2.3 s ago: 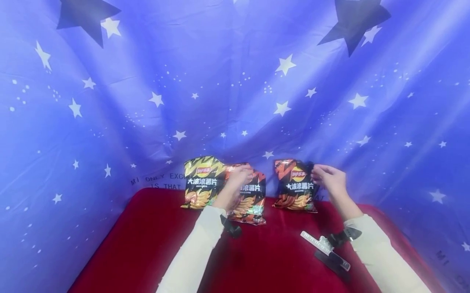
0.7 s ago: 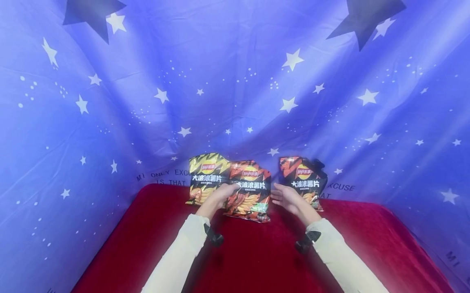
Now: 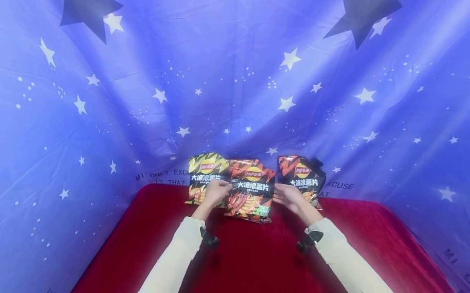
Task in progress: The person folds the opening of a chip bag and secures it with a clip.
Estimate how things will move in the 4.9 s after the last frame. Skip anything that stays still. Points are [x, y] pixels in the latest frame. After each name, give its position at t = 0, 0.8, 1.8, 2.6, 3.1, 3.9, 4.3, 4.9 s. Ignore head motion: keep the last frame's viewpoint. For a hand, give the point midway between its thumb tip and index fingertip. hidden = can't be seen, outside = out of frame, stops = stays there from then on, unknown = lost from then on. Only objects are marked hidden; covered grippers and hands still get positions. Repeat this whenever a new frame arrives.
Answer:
orange-red and black chip bag: [250, 190] [250, 192] [247, 208] stops
left hand: [237, 186] [234, 172] [227, 189] [251, 184] stops
right hand: [280, 187] [279, 186] [277, 203] [275, 200] stops

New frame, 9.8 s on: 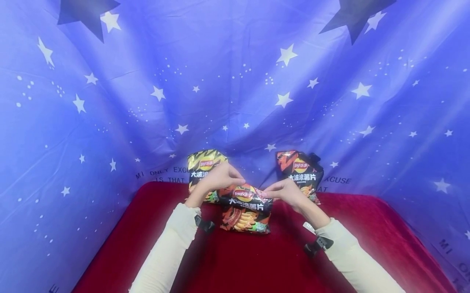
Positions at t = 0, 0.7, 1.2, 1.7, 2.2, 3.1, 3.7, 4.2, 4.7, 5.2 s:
right hand: [269, 194] [268, 196] [268, 196] [270, 197] [270, 198] [271, 198] [270, 198] [284, 195] [322, 216] [337, 229]

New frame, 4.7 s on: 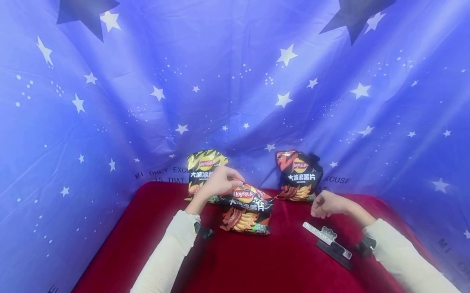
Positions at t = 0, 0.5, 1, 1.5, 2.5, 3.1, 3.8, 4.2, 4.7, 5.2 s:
clear plastic bag clip: [319, 233] [319, 233] [321, 234] [320, 234] [315, 219] [290, 185] [275, 180] [265, 187] [261, 188] [259, 190]
right hand: [322, 216] [336, 229] [335, 231] [335, 232] [321, 215] [302, 179] [286, 172] [274, 178] [269, 180] [266, 183]

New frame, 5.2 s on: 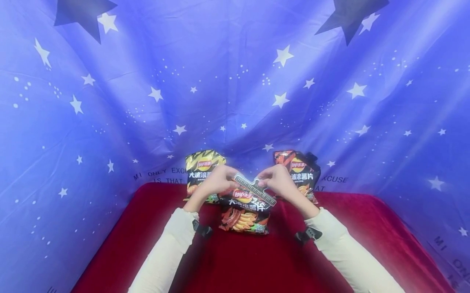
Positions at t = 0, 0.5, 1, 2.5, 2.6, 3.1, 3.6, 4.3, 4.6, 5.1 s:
orange-red and black chip bag: [245, 208] [244, 208] [244, 209] [245, 209] [244, 208] [244, 204] [244, 204] [247, 205] [249, 204] [251, 197]
clear plastic bag clip: [255, 189] [254, 190] [253, 192] [254, 191] [252, 190] [255, 185] [255, 186] [257, 183] [259, 182] [261, 175]
left hand: [247, 184] [245, 186] [248, 188] [240, 183] [235, 181] [227, 189] [227, 190] [229, 190] [230, 189] [234, 183]
right hand: [264, 182] [263, 184] [263, 184] [265, 190] [268, 193] [276, 202] [276, 202] [279, 201] [281, 199] [282, 193]

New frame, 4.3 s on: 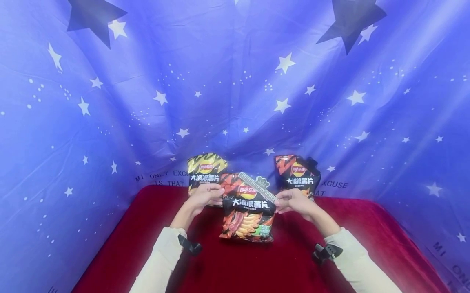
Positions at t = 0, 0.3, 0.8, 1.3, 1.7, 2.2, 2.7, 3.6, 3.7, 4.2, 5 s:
orange-red and black chip bag: [248, 208] [251, 207] [252, 200] [254, 184] [252, 179] stops
clear plastic bag clip: [258, 186] [260, 185] [262, 178] [265, 164] [263, 163] stops
left hand: [231, 192] [232, 191] [235, 185] [240, 171] [240, 166] [241, 167] [243, 168] [246, 169] [245, 169] [236, 163] [192, 167]
right hand: [280, 204] [282, 202] [283, 196] [287, 178] [284, 175] [284, 176] [284, 176] [284, 177] [285, 177] [284, 173] [249, 168]

